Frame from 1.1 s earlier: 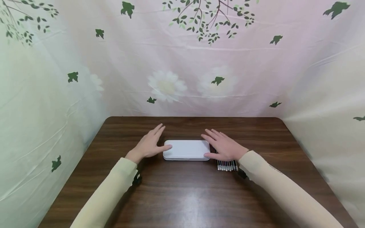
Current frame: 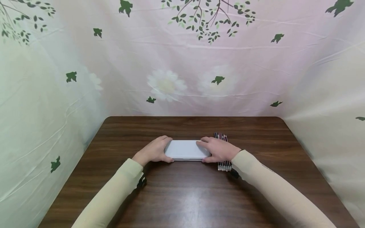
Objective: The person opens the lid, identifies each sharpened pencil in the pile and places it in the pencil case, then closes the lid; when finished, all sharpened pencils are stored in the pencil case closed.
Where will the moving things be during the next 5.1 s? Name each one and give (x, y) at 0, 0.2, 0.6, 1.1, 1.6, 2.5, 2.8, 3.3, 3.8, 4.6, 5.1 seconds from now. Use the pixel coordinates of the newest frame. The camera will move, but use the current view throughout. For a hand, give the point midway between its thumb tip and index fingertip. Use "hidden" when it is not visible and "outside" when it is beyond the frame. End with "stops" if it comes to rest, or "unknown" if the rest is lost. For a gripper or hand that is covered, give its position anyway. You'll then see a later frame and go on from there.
white pencil case with hinged lid: (186, 149) (186, 150) (186, 149) (186, 149) (186, 149) (186, 141) stops
left hand: (175, 151) (175, 151) (175, 151) (175, 151) (171, 150) (169, 147) (170, 149) (171, 151) stops
right hand: (202, 153) (202, 154) (203, 154) (202, 152) (204, 146) (208, 129) (210, 135) (209, 139) (209, 137) (232, 145) (238, 153)

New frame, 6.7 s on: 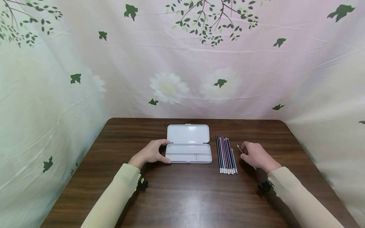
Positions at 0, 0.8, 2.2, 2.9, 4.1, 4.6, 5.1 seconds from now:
short black pencil: (244, 154) (223, 149) (182, 160) stops
right hand: (246, 154) (224, 151) (183, 159) (206, 152) (236, 156) (239, 158) (242, 161)

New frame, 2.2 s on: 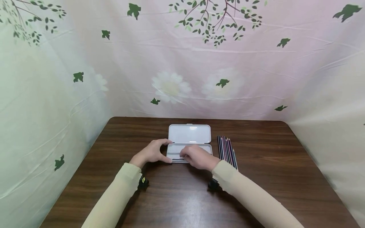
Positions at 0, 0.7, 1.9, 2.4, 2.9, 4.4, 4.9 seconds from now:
short green pencil: (235, 160) hidden (236, 162) (238, 161) (241, 162) (223, 148) (209, 150)
right hand: (184, 159) (207, 153) (238, 157) (241, 159) (244, 162) (225, 150) (210, 150)

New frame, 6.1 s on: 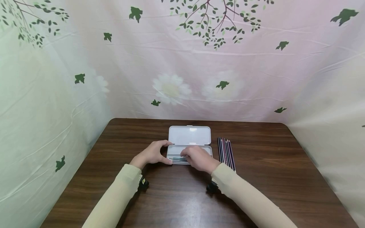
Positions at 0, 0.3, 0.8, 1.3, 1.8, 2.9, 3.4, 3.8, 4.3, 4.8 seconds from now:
long dark pencil: (232, 157) (232, 157) (232, 157) (232, 157) (232, 157) (236, 157) (239, 157) (242, 157) (244, 156) (242, 152)
right hand: (186, 158) (191, 156) (210, 153) (228, 153) (237, 158) (239, 157) (243, 158) (246, 159) (249, 161) (246, 155)

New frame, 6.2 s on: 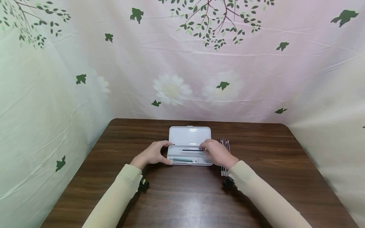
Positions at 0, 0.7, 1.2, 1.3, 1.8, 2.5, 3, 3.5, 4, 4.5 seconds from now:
long dark pencil: (201, 150) (188, 153) stops
right hand: (205, 151) (193, 153) (200, 154) (204, 154) (221, 156) (235, 158) (236, 157) (238, 157) stops

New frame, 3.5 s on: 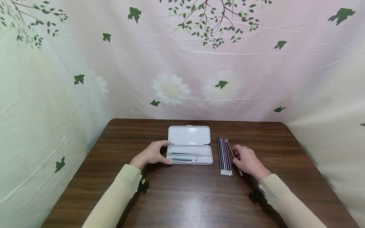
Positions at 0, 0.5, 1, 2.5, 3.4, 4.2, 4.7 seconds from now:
long red pencil: (234, 156) (235, 156) (237, 157) (224, 150) (203, 148) (189, 151) (189, 151)
right hand: (237, 156) (238, 156) (239, 157) (228, 153) (205, 150) (193, 150) (199, 151)

